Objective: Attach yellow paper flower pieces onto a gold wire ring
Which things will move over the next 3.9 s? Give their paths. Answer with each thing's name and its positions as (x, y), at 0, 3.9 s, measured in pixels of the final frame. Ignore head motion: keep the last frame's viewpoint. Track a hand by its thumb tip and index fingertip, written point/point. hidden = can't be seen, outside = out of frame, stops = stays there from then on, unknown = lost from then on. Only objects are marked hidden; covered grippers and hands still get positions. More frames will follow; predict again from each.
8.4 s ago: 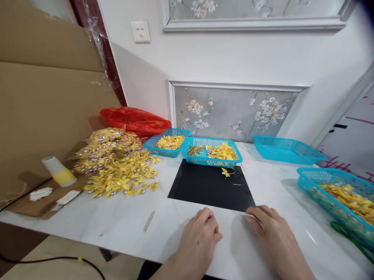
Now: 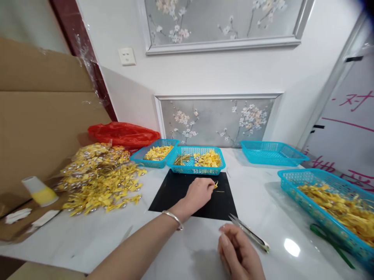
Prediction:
gold wire ring with yellow paper flower: (215, 185) (178, 268)
left hand: (220, 186)/(219, 182) (170, 268)/(175, 275)

